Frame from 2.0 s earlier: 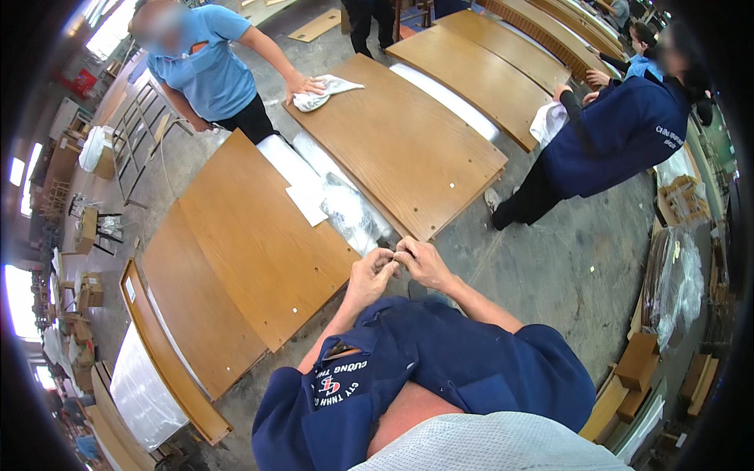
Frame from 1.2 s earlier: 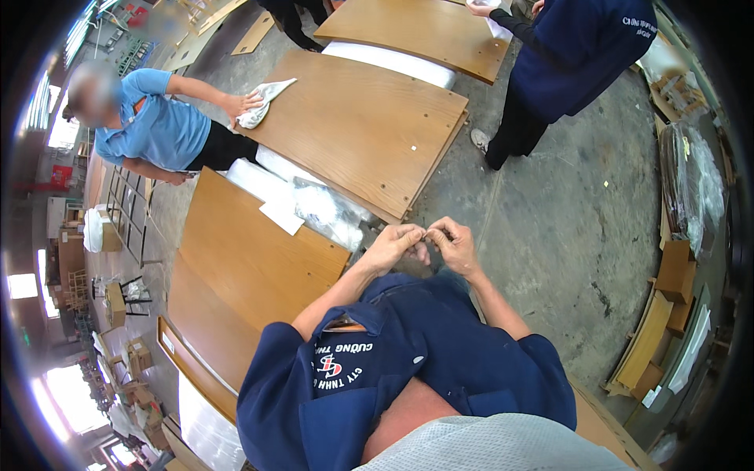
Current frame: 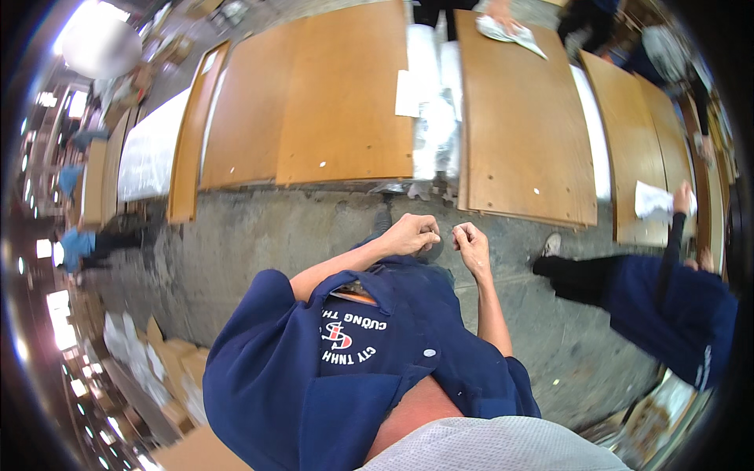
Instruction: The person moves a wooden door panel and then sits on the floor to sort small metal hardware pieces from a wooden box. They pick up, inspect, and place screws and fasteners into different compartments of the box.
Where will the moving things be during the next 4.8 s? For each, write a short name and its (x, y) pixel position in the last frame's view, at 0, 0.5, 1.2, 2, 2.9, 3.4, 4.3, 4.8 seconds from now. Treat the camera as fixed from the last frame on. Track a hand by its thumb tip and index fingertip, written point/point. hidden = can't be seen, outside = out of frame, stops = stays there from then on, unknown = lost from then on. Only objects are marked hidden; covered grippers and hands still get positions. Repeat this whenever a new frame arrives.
small dark metal bit: (430, 230) (389, 217) (361, 213) hidden hidden hidden hidden hidden
left hand: (435, 237)/(432, 236) (382, 220)/(386, 217) (359, 212)/(364, 210) (427, 118)/(426, 112) (529, 341)/(529, 335) (572, 332)/(567, 328) (639, 357)/(635, 357) (690, 330)/(688, 327)
right hand: (456, 228)/(453, 234) (398, 205)/(400, 206) (433, 159)/(436, 165) (461, 357)/(457, 356) (487, 411)/(484, 408) (509, 419)/(507, 418) (617, 425)/(615, 424) (656, 392)/(653, 392)

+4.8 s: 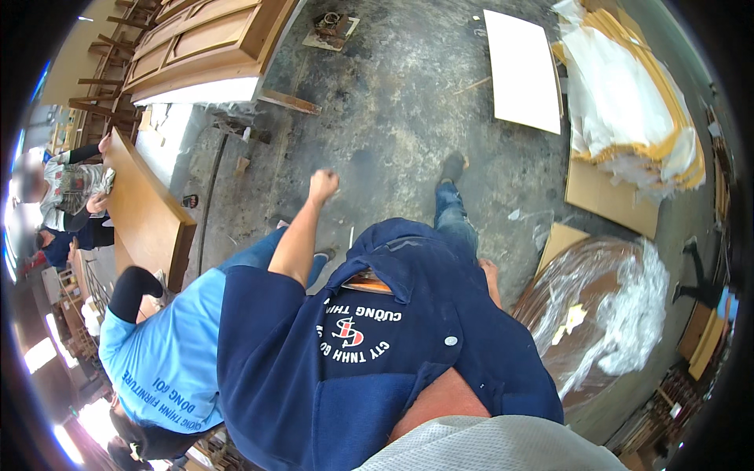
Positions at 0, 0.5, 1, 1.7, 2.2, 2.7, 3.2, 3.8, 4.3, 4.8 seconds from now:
wooden hardware box on a pale base: (331, 31) (331, 31) (331, 31) (331, 31) (336, 25) (339, 12) (345, 6) stops
left hand: (337, 179)/(335, 180) (369, 91)/(368, 95) (386, 0)/(385, 5) (346, 35)/(340, 37) (333, 33)/(330, 35) (339, 32)/(335, 33) (338, 36)/(336, 36) (341, 36)/(335, 36) (333, 34)/(331, 35) (328, 32)/(327, 32)
right hand: (479, 258)/(477, 259) (511, 129)/(507, 135) (509, 90)/(506, 97) outside outside stops

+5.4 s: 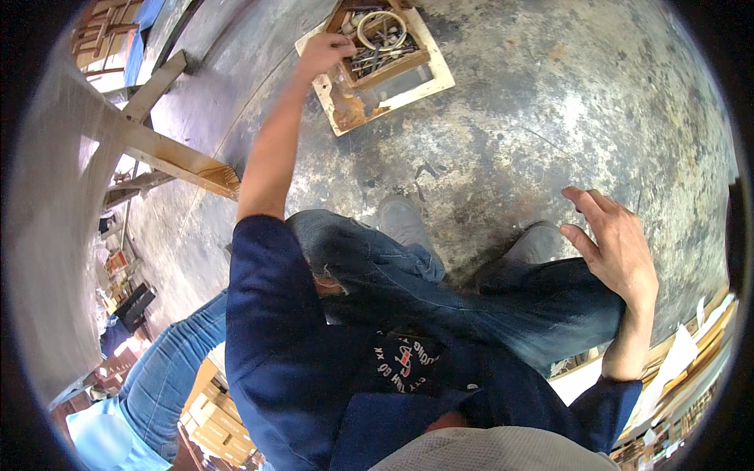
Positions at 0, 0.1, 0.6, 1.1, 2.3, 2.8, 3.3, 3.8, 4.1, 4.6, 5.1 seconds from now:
right hand: (568, 225)/(571, 190) (567, 221)/(571, 188) (648, 201)/(620, 173) unknown

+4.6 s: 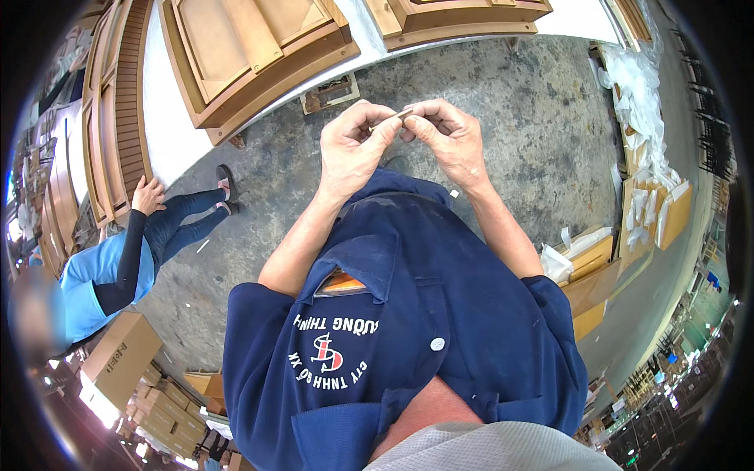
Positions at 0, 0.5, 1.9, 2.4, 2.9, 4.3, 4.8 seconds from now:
thin brass-colored drill bit: (395, 119) (348, 139) hidden (169, 156) (153, 205) (511, 33) (584, 28)
framed wooden door panel assembly: (250, 38) (250, 38) outside (188, 32) (148, 84) (131, 72) (131, 72)
left hand: (396, 124)/(395, 120) (350, 143)/(349, 140) (203, 115)/(200, 117) (169, 162)/(165, 167) (153, 206)/(153, 211) (514, 40)/(519, 35) (586, 29)/(584, 28)
right hand: (411, 123)/(404, 116) (363, 125)/(367, 134) (312, 37)/(323, 25) (258, 59)/(271, 44) (195, 100)/(208, 77) (562, 40)/(548, 42) (618, 33)/(616, 34)

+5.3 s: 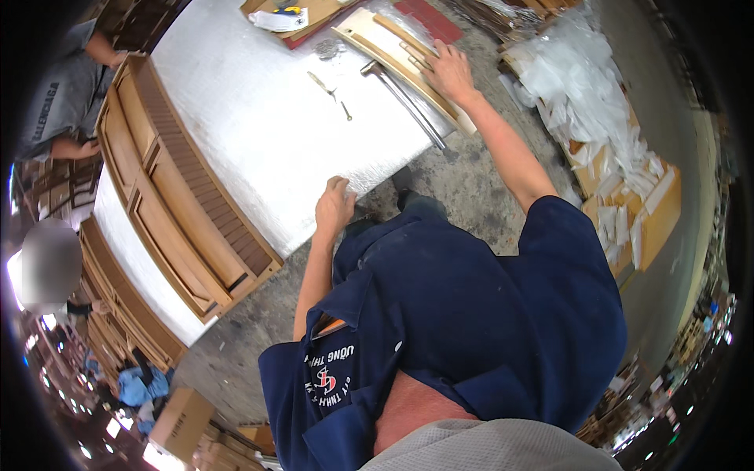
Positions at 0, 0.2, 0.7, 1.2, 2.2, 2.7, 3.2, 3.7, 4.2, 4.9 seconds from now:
left hand: (354, 192)/(347, 178) (356, 185)/(348, 176) (398, 171)/(392, 161) (384, 179)/(378, 171) (295, 138)/(286, 131) (281, 108)/(266, 98) (283, 110)/(267, 100) (281, 106)/(267, 96) (293, 130)/(285, 123) (322, 336)/(320, 331)
right hand: (427, 70)/(431, 58) (422, 72)/(426, 59) (425, 68)/(418, 44) (422, 59)/(424, 44) (427, 60)/(432, 54) (434, 75)/(436, 62) (436, 77)/(437, 61) (430, 68)/(427, 53) (430, 67)/(429, 47) (366, 271)/(375, 265)

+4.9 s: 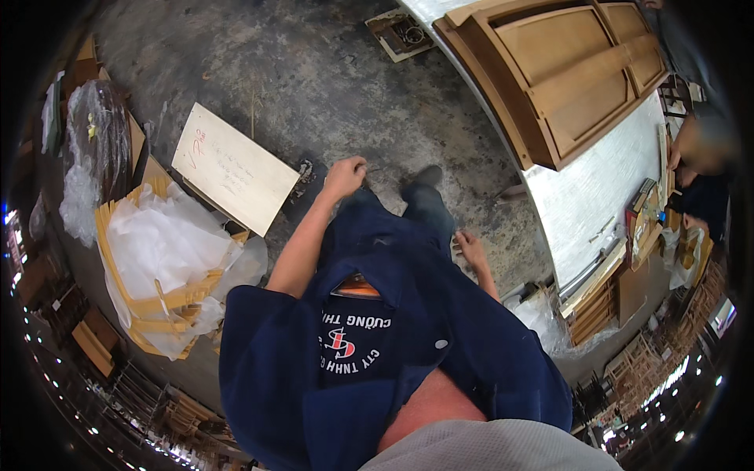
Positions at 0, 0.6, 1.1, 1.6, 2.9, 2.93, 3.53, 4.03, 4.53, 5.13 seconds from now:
wooden hardware box on a pale base: (401, 34) (393, 36) (396, 42) (394, 91) (390, 106) stops
thin roll of masking tape: (412, 35) (412, 35) (412, 35) (412, 35) (406, 108) (405, 109) (401, 112) (400, 108) stops
left hand: (363, 169)/(364, 162) (348, 117)/(349, 110) (337, 98)/(342, 87) (367, 92)/(375, 89) (362, 87)/(360, 89) (360, 87)/(358, 90) (362, 90)/(360, 90) (363, 84)/(362, 84) stops
right hand: (459, 229)/(457, 233) (403, 57)/(409, 52) (412, 55)/(413, 51) (395, 120)/(396, 117) (389, 111)/(394, 105) (388, 110)/(395, 104) (387, 111)/(394, 106) (380, 106)/(392, 104) (385, 108)/(393, 104) (374, 103)/(388, 109)

